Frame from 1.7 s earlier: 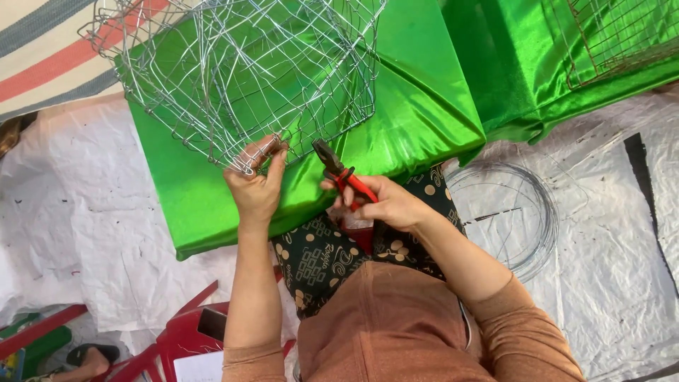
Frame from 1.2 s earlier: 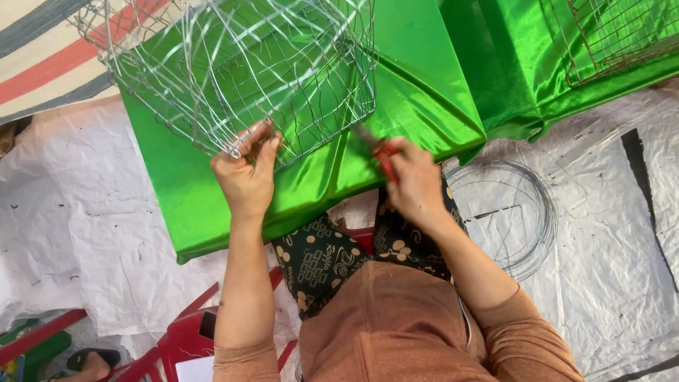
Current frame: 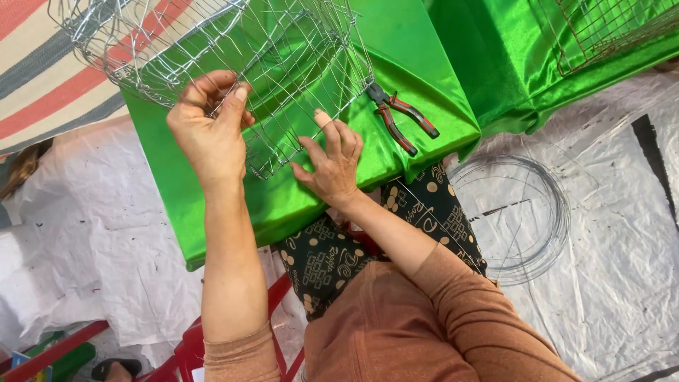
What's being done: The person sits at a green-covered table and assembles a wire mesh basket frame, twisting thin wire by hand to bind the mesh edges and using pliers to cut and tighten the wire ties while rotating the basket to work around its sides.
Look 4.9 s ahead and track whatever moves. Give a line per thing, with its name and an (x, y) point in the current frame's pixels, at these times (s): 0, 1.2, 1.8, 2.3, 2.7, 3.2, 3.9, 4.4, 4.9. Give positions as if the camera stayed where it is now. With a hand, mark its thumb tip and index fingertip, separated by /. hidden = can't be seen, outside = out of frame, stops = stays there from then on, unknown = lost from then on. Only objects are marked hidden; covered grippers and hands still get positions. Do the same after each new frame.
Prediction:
silver wire mesh basket: (228, 64) (215, 66) (224, 83) (224, 79) (226, 80) stops
left hand: (241, 87)/(231, 77) (237, 166)/(168, 131) (277, 180)/(262, 167) (266, 178)/(259, 174) (266, 173)/(253, 169) (270, 181)/(264, 161) (272, 182)/(267, 163) (269, 181)/(265, 169) (265, 180)/(269, 180)
right hand: (289, 156)/(302, 139) (290, 161)/(295, 153) (279, 166)/(290, 153) (288, 149)/(297, 151) (284, 146)/(296, 152) (285, 142)/(293, 156) (281, 153)/(293, 158) stops

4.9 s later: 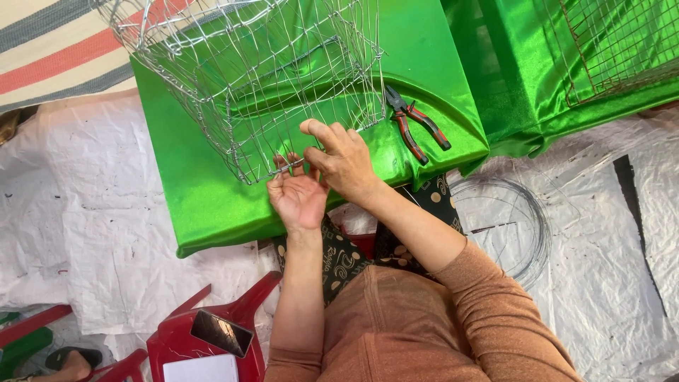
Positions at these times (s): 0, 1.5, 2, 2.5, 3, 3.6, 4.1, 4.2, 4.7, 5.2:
silver wire mesh basket: (253, 72) (246, 57) (244, 57) (243, 51) (248, 51) (253, 55) (253, 58) (256, 61) (265, 63) (276, 59)
left hand: (275, 173)/(280, 173) (289, 170)/(290, 157) (284, 165)/(297, 159) (286, 164)/(289, 152) (284, 166)/(291, 161) (292, 171)/(299, 167) (289, 204)/(284, 201) (273, 191)/(249, 186) (311, 133)/(268, 121) (276, 151)/(264, 121)
right hand: (303, 148)/(314, 156) (316, 160)/(319, 153) (329, 165)/(327, 161) (335, 146)/(331, 138) (329, 150)/(324, 140) (324, 149)/(319, 153) (328, 155)/(319, 162) (327, 157)/(320, 163) (328, 163)/(319, 169) (318, 184)/(314, 188)

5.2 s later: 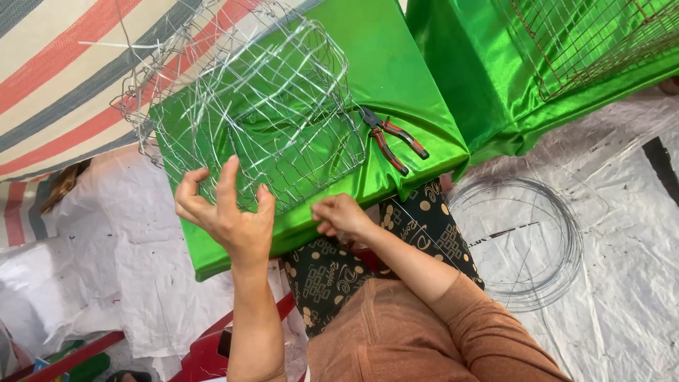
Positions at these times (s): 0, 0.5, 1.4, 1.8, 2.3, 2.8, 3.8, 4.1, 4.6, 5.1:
silver wire mesh basket: (244, 106) (238, 111) (236, 105) (235, 107) (233, 112) (232, 110) (230, 114) (238, 126) stops
length of thin wire: hidden hidden hidden hidden hidden hidden (406, 223) (405, 232) (390, 251) (402, 209)
left hand: (258, 184)/(236, 162) (289, 183)/(250, 183) (273, 172)/(258, 170) (270, 174)/(251, 169) (271, 175)/(250, 178) (268, 172)/(253, 171) (266, 176)/(250, 170) (344, 229)/(350, 228) (371, 250)/(375, 252) (302, 252)/(310, 243)
right hand: (316, 206)/(315, 210) (292, 204)/(279, 176) (287, 170)/(300, 165) (288, 165)/(297, 160) (280, 148)/(277, 141) (288, 146)/(283, 138) (391, 208)/(388, 204) (413, 245)/(418, 249) (424, 255)/(404, 248) (526, 219)/(517, 210)

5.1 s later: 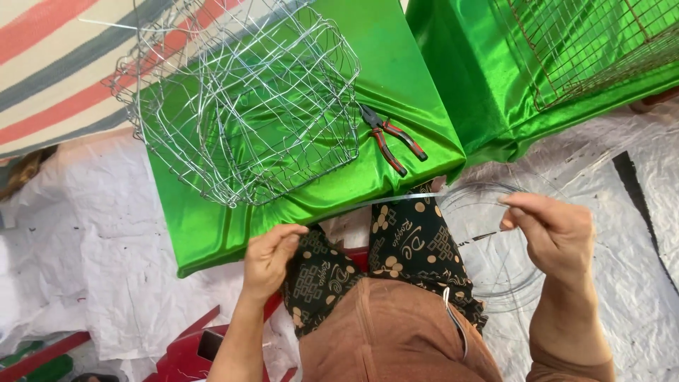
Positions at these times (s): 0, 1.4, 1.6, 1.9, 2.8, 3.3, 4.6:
red and black pliers: (386, 136) (381, 132) (388, 139) (388, 131) (363, 226) (360, 234) (351, 250)
length of thin wire: (398, 197) (337, 195) (326, 183) (326, 184) (334, 199) (342, 210) (364, 230)
left hand: (297, 237)/(305, 229) (215, 242)/(227, 231) (211, 243)/(220, 232) (211, 249)/(217, 239) (222, 281)/(227, 266) (256, 280)/(244, 259) (342, 237)/(339, 238)
right hand: (514, 211)/(507, 202) (387, 153)/(400, 148) (396, 156)/(403, 153) (390, 159)/(401, 154) (361, 254)/(351, 239) (358, 254)/(357, 252) (349, 267)/(352, 250)

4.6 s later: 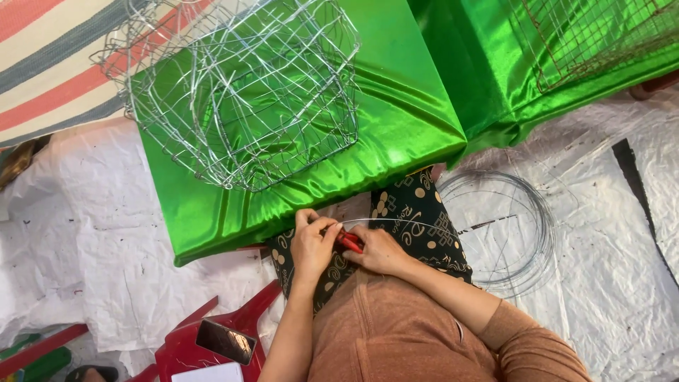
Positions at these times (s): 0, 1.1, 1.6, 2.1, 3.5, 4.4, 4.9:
red and black pliers: (348, 240) (371, 281) (378, 275) (371, 266) (340, 256) (343, 244) (347, 239)
length of thin wire: (361, 220) (327, 260) (330, 247) (291, 250) (282, 221) (304, 231) (301, 234)
left hand: (338, 226)/(335, 228) (287, 262)/(283, 261) (287, 258)/(291, 255) (201, 243)/(221, 244) (283, 214)/(277, 221) (315, 225)/(313, 233) (315, 226)/(314, 231)
right hand: (346, 257)/(349, 240) (385, 287)/(368, 279) (387, 284)/(372, 276) (372, 286)/(362, 283) (336, 284)/(331, 268) (333, 266)/(343, 263) (336, 260)/(340, 256)

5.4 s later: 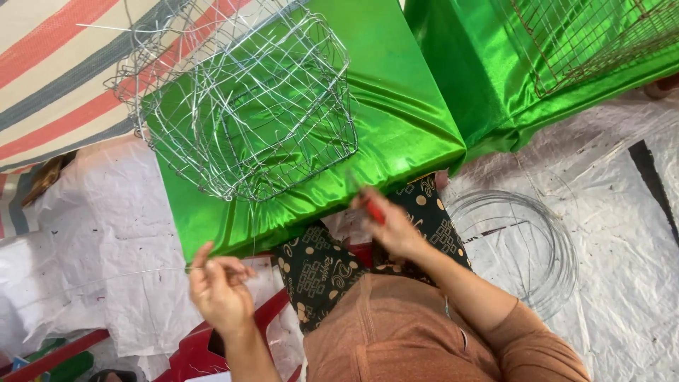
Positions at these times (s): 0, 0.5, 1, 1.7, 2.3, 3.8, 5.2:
silver wire mesh basket: (239, 101) (239, 101) (239, 101) (239, 101) (239, 97) (232, 79) (227, 102)
red and black pliers: (369, 205) (381, 142) stops
length of thin wire: (196, 268) (286, 262) (340, 276) (328, 252) (346, 210) (365, 252) (362, 240)
left hand: (213, 259)/(208, 242) (321, 258)/(334, 253) (333, 284)/(343, 293) (314, 257)/(331, 265) (290, 185)/(287, 185) (296, 186)/(297, 176) (294, 201)/(298, 181)
right hand: (361, 221)/(355, 180) (375, 161)/(380, 132) (354, 262)/(346, 258) (339, 246)/(325, 249) (364, 206)/(346, 207) (310, 182)/(308, 172) (302, 184)/(300, 194)

